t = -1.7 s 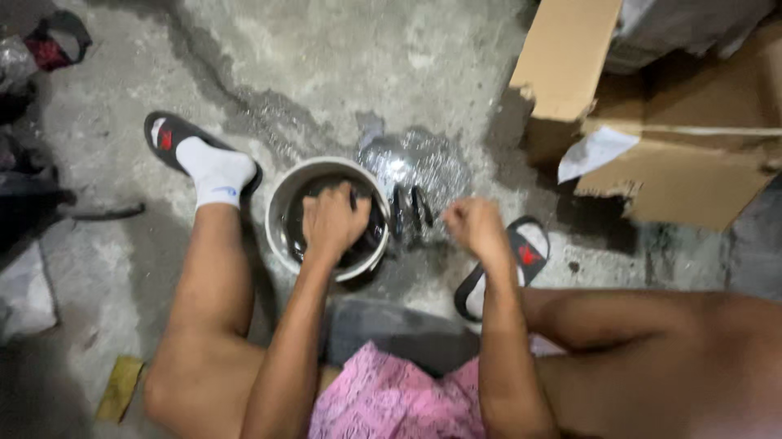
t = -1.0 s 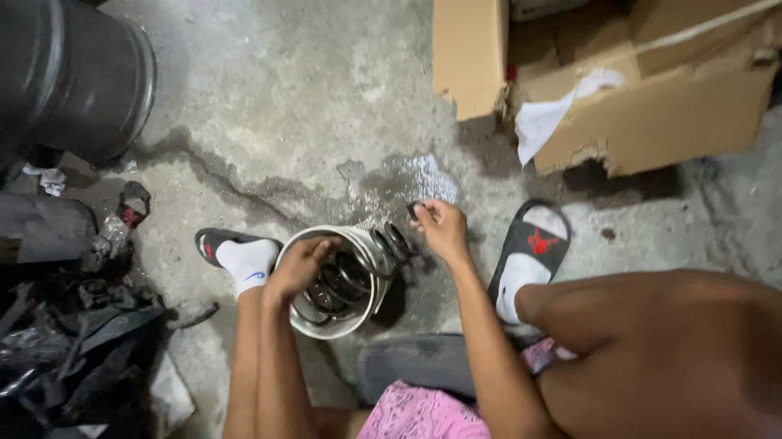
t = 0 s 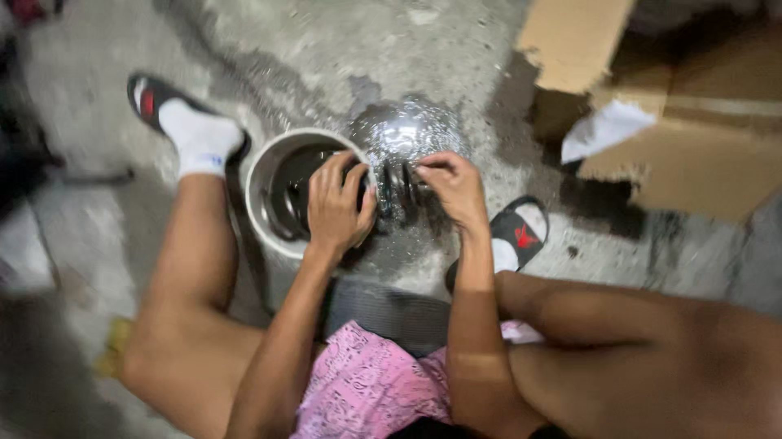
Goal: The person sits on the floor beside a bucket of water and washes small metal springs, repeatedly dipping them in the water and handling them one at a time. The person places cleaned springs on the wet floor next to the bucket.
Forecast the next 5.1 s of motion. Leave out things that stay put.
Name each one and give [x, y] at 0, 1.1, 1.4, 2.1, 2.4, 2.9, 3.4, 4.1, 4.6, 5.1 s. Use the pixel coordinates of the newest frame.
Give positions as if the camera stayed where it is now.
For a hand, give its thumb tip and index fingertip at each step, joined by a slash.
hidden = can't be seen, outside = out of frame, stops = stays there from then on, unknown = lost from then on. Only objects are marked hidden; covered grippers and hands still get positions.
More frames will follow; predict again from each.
black metal coil spring: [364, 195] [302, 200] [301, 202] [305, 201] [308, 194] [309, 194] [311, 198] [317, 197] [317, 202] [336, 197]
small dark scrubbing pad: [418, 169] hidden hidden [444, 176] [438, 177] [445, 193] [444, 166] [454, 184] [470, 152] [473, 145]
left hand: [370, 191]/[363, 171] [368, 188]/[359, 190] [374, 192]/[362, 194] [372, 184]/[364, 184] [370, 186]/[362, 187] [372, 186]/[364, 187] [376, 182]/[368, 185] [383, 187]/[374, 186] [378, 181]/[371, 182] [388, 166]/[378, 163]
right hand: [421, 171]/[423, 163] [351, 157]/[351, 155] [367, 163]/[369, 161] [470, 180]/[436, 172] [465, 179]/[424, 175] [467, 193]/[436, 185] [471, 177]/[439, 177] [471, 187]/[453, 186] [470, 147]/[463, 142] [465, 136]/[464, 123]

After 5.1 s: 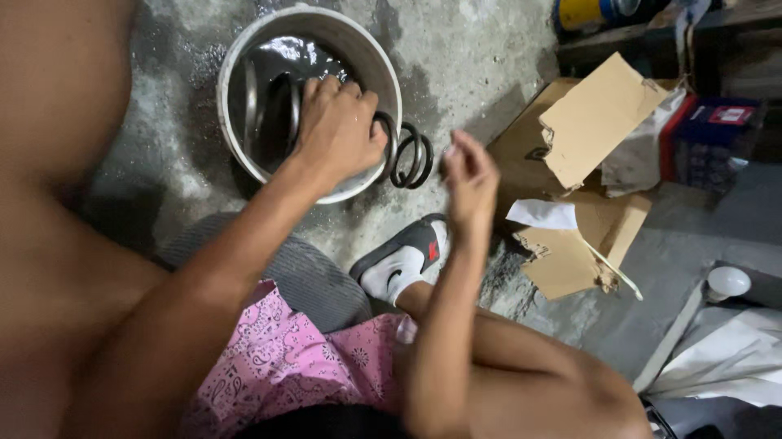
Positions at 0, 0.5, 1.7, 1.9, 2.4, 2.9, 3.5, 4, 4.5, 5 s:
small dark scrubbing pad: [450, 159] [434, 146] [432, 140] [431, 165] hidden hidden [435, 165] hidden hidden hidden
right hand: [450, 147]/[454, 136] [434, 151]/[434, 158] [435, 144]/[433, 161] [428, 149]/[422, 159] [433, 145]/[431, 156] [441, 138]/[439, 162] [428, 146]/[426, 162] [433, 138]/[426, 153] [440, 132]/[430, 155] [444, 134]/[434, 155]

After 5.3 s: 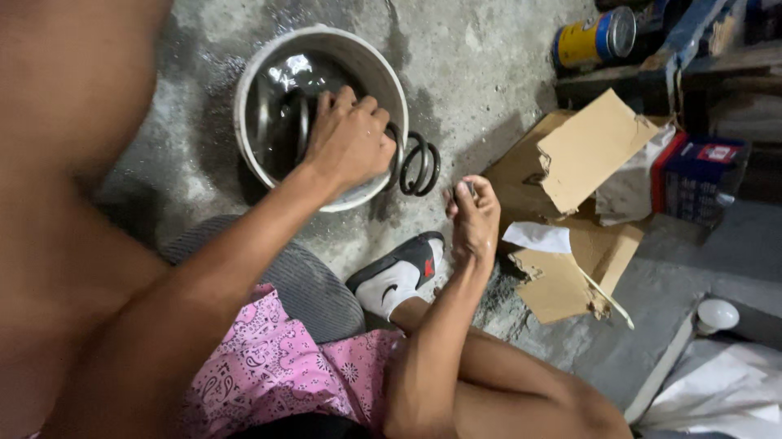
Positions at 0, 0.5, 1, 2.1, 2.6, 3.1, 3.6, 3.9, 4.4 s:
black metal coil spring: [348, 140] [346, 141] [344, 144] [341, 141] [343, 141] [347, 140] [314, 125] stops
small dark scrubbing pad: [464, 191] [437, 193] [427, 195] [422, 182] [426, 186] [410, 175] [395, 165] [393, 166] [402, 130]
left hand: [381, 138]/[375, 126] [379, 138]/[373, 125] [379, 138]/[370, 126] [376, 138]/[368, 130] [375, 138]/[368, 129] [356, 102]/[338, 79] [356, 85]/[341, 82] [378, 219]/[404, 180] [412, 173]/[434, 146]
right hand: [458, 187]/[458, 181] [442, 183]/[438, 177] [433, 175]/[423, 177] [434, 158]/[423, 179] [438, 158]/[421, 170] [441, 155]/[419, 154] [401, 150]/[379, 133] [390, 153]/[387, 139] [393, 149]/[393, 143]

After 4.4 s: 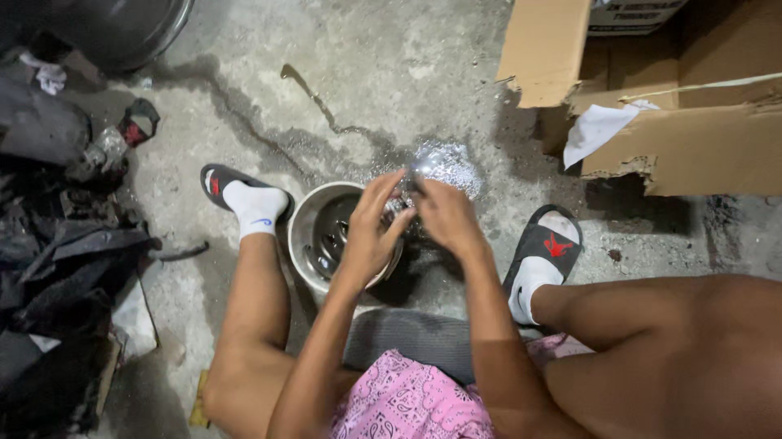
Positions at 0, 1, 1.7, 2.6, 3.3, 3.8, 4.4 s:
black metal coil spring: [364, 234] [364, 234] [378, 229] stops
small dark scrubbing pad: [412, 183] [422, 190] [433, 199] [432, 198] [430, 204] [430, 183] [433, 205]
left hand: [403, 214]/[397, 187] [353, 202]/[361, 192] [376, 235]/[361, 210] [382, 234]/[365, 213] stops
right hand: [418, 199]/[418, 194] [423, 189]/[420, 181] [424, 209]/[428, 198] [422, 191]/[433, 196] [414, 195]/[426, 199] [426, 192]/[439, 200] [421, 198]/[430, 203]

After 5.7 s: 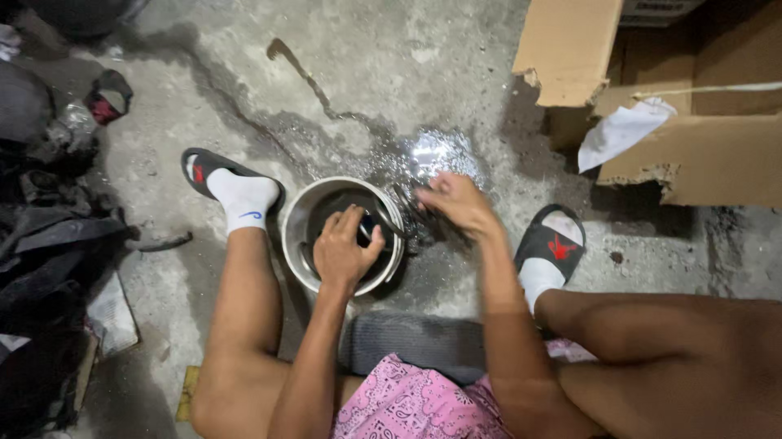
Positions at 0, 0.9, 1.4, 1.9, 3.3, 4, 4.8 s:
black metal coil spring: [376, 226] [391, 221] [383, 220] [387, 227] [387, 228] [387, 224] [389, 221]
small dark scrubbing pad: hidden hidden hidden [459, 190] [451, 207] hidden hidden
left hand: [378, 228]/[360, 208] [387, 257]/[385, 230] [379, 235]/[394, 220] [351, 235]/[385, 216] [382, 239]/[383, 214] [383, 240]/[382, 214] [379, 229]/[383, 212]
right hand: [418, 192]/[427, 191] [327, 222]/[325, 225] [356, 205]/[364, 199] [458, 188]/[459, 182] [433, 194]/[438, 202] [442, 183]/[460, 191] [446, 174]/[453, 186]

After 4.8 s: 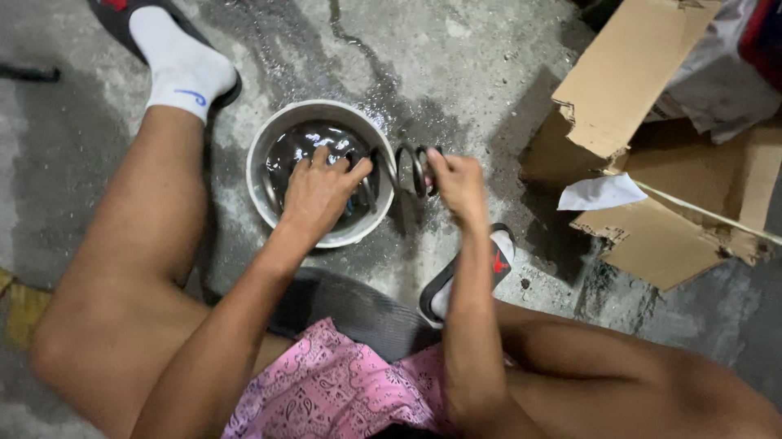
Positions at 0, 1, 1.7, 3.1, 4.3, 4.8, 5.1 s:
left hand: [348, 182]/[361, 167] [347, 178]/[363, 161] [349, 177]/[363, 160] [359, 176]/[374, 161] stops
right hand: [433, 158]/[431, 172] [439, 158]/[441, 159] [437, 154]/[442, 162] [451, 162]/[456, 169] [448, 146]/[458, 157] [445, 138]/[457, 148] [445, 132]/[462, 143]

